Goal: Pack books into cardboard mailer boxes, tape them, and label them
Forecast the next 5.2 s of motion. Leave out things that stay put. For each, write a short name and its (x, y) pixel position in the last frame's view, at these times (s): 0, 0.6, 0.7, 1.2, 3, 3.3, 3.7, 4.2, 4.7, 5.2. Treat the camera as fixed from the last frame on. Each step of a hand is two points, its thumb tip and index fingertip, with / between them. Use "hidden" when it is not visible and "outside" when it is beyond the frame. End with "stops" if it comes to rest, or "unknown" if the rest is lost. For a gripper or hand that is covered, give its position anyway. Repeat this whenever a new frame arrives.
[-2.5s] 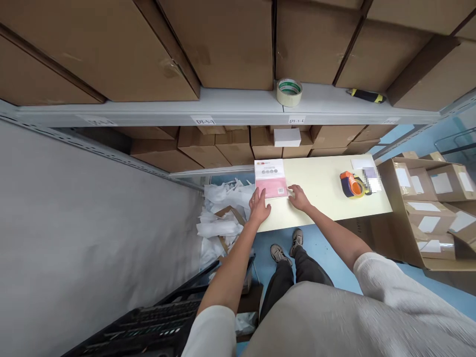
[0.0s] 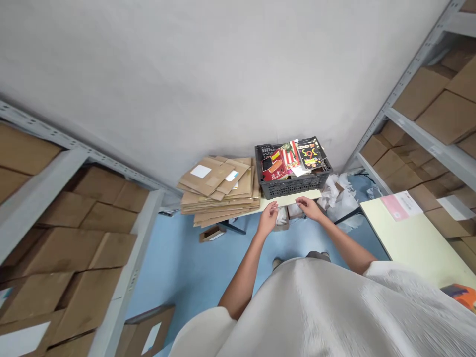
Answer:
left hand: (277, 209)/(278, 203) (247, 206)/(247, 200) (242, 205)/(241, 199) (225, 200)/(227, 192) (227, 206)/(225, 191) (225, 204)/(224, 191) (224, 207)/(222, 192) (224, 206)/(223, 192) (223, 205)/(222, 191) (220, 201)/(219, 189)
right hand: (299, 205)/(295, 203) (258, 205)/(254, 204) (252, 207)/(249, 206) (244, 204)/(240, 200) (242, 200)/(243, 196) (247, 199)/(250, 195) (245, 200)/(244, 200) (238, 194)/(241, 193) (241, 196)/(242, 196) unknown

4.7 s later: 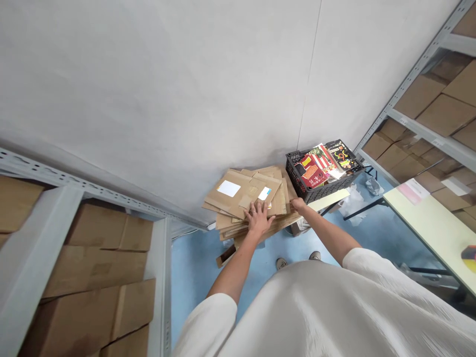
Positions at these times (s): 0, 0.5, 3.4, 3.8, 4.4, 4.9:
brown cardboard mailer box: hidden hidden (338, 170) (384, 186) (415, 208) (421, 211)

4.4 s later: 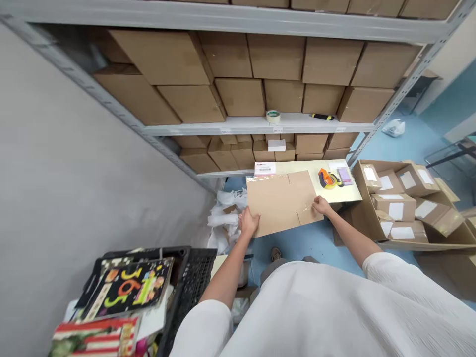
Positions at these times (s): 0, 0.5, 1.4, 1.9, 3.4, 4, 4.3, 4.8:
brown cardboard mailer box: (283, 201) (289, 188) (287, 184) (287, 186) (297, 160) stops
left hand: (258, 215)/(251, 209) (268, 194)/(263, 191) (269, 184)/(267, 180) (267, 181)/(265, 178) (277, 170)/(275, 158) (280, 163)/(281, 165) (280, 162)/(273, 155) (281, 161)/(279, 155)
right hand: (314, 205)/(314, 201) (314, 195)/(315, 193) (302, 184)/(303, 180) (304, 178)/(307, 177) unknown

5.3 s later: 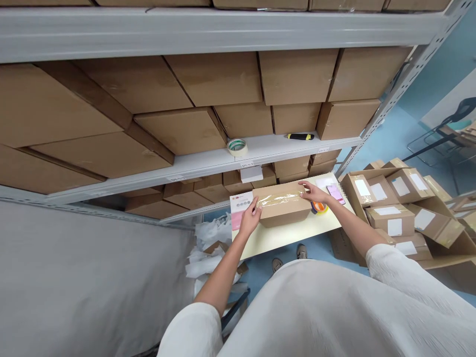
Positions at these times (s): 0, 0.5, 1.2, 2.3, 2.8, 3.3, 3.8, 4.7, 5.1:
brown cardboard mailer box: (282, 201) (282, 201) (280, 201) (280, 210) (281, 210) (282, 209) (282, 210) (280, 215) (280, 216)
orange and blue tape dispenser: (318, 206) (318, 206) (318, 206) (318, 206) (314, 202) (313, 202) (302, 183) (280, 198) (283, 200)
right hand: (300, 195)/(297, 184) (299, 194)/(297, 182) (298, 193)/(295, 181) (298, 201)/(295, 190) (311, 209)/(312, 205) (315, 211)/(315, 207) (309, 195)/(306, 193) (286, 212)/(282, 198) (293, 210)/(286, 199)

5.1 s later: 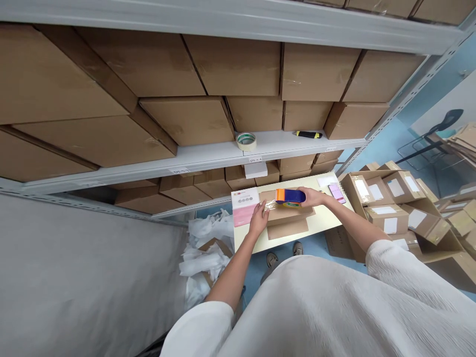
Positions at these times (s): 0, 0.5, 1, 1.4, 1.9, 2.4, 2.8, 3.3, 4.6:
left hand: (268, 209)/(266, 201) (268, 209)/(266, 201) (266, 201)/(266, 199) (273, 198)/(269, 199) (278, 198)/(271, 197) (272, 202)/(263, 195) (274, 201)/(266, 198) (271, 201)/(261, 195) (263, 206)/(253, 209)
right hand: (301, 206)/(294, 196) (296, 205)/(292, 197) (296, 205)/(292, 196) (297, 205)/(292, 197) (299, 205)/(294, 196) (299, 205)/(295, 198) (297, 205)/(294, 197) (298, 205)/(293, 198) (304, 200)/(303, 192)

